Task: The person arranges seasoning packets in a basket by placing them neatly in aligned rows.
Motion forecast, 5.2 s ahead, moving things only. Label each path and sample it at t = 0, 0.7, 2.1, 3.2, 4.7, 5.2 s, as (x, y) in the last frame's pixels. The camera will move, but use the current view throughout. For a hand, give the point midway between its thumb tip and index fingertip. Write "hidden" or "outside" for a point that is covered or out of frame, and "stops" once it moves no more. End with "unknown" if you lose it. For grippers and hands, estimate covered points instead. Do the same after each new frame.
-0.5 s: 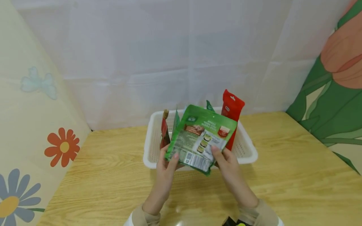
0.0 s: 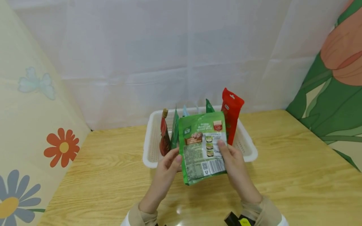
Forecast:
light green seasoning packet: (203, 148) (200, 152) (169, 149) (117, 131) (154, 125) (160, 125)
left hand: (191, 151) (193, 156) (178, 152) (131, 137) (161, 133) (166, 133)
right hand: (222, 144) (223, 143) (217, 148) (213, 164) stops

